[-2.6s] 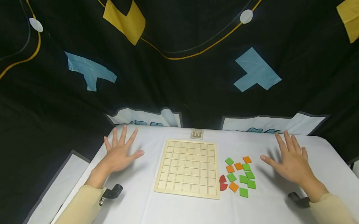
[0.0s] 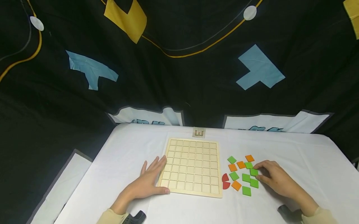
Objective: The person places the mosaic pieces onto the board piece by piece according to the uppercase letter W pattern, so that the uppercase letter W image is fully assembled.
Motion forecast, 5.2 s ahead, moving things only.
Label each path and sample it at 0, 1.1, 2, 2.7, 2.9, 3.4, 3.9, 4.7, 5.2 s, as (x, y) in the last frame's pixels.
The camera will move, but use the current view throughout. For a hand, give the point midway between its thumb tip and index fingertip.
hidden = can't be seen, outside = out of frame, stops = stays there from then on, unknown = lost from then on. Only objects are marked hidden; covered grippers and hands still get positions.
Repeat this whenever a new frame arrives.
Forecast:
green square tile: (254, 172) (246, 163) (229, 160) (218, 160) (214, 160) (209, 158) stops
right hand: (249, 172) (241, 163) (225, 160) (213, 160) (210, 160) (205, 157) (204, 156) stops

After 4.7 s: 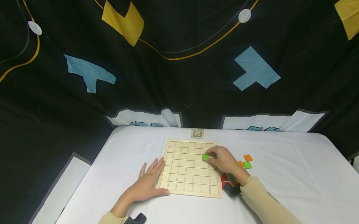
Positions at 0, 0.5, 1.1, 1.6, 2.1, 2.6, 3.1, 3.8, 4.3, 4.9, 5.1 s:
right hand: (202, 157) (201, 157) (203, 156) (216, 153) (228, 158) (235, 167) (229, 176) (229, 186) (230, 186) (229, 183) (227, 181)

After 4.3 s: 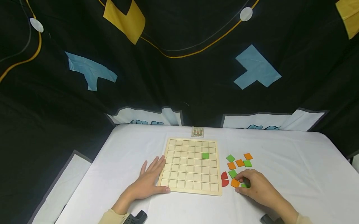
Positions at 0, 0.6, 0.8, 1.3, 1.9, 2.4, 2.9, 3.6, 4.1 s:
orange square tile: (235, 183) (235, 181) (233, 178) (227, 173) (220, 168) (213, 165) (210, 163) (207, 163) (205, 163)
right hand: (230, 184) (229, 181) (227, 179) (222, 174) (215, 169) (209, 166) (206, 164) (202, 162) (201, 163)

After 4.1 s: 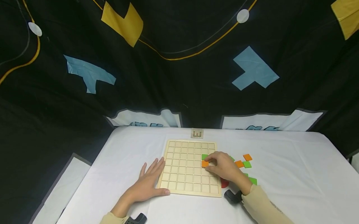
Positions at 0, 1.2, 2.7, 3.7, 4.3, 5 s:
right hand: (201, 164) (201, 163) (232, 162) (237, 174) stops

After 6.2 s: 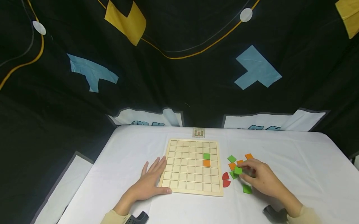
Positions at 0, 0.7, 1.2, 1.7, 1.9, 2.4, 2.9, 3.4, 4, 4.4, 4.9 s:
green square tile: (238, 170) (228, 169) (219, 169) (214, 169) (211, 169) (209, 170) stops
right hand: (234, 170) (224, 170) (215, 170) (209, 169) (207, 169) (204, 169) (203, 170) (203, 170) (202, 170) (208, 167) (217, 167)

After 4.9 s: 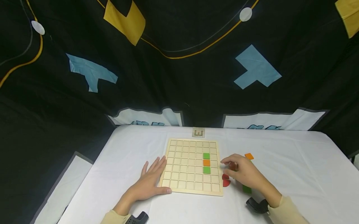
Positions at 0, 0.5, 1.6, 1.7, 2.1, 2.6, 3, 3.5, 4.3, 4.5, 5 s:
red quarter-circle tile: (225, 177) (225, 177) (225, 176) (225, 176) (227, 174) (228, 174) (228, 174) (227, 172) (219, 172) (216, 173) (211, 174)
right hand: (217, 167) (221, 171) (220, 174) (220, 174) (221, 174) (222, 173) (222, 174) (220, 172) (212, 172) (209, 172) (203, 174)

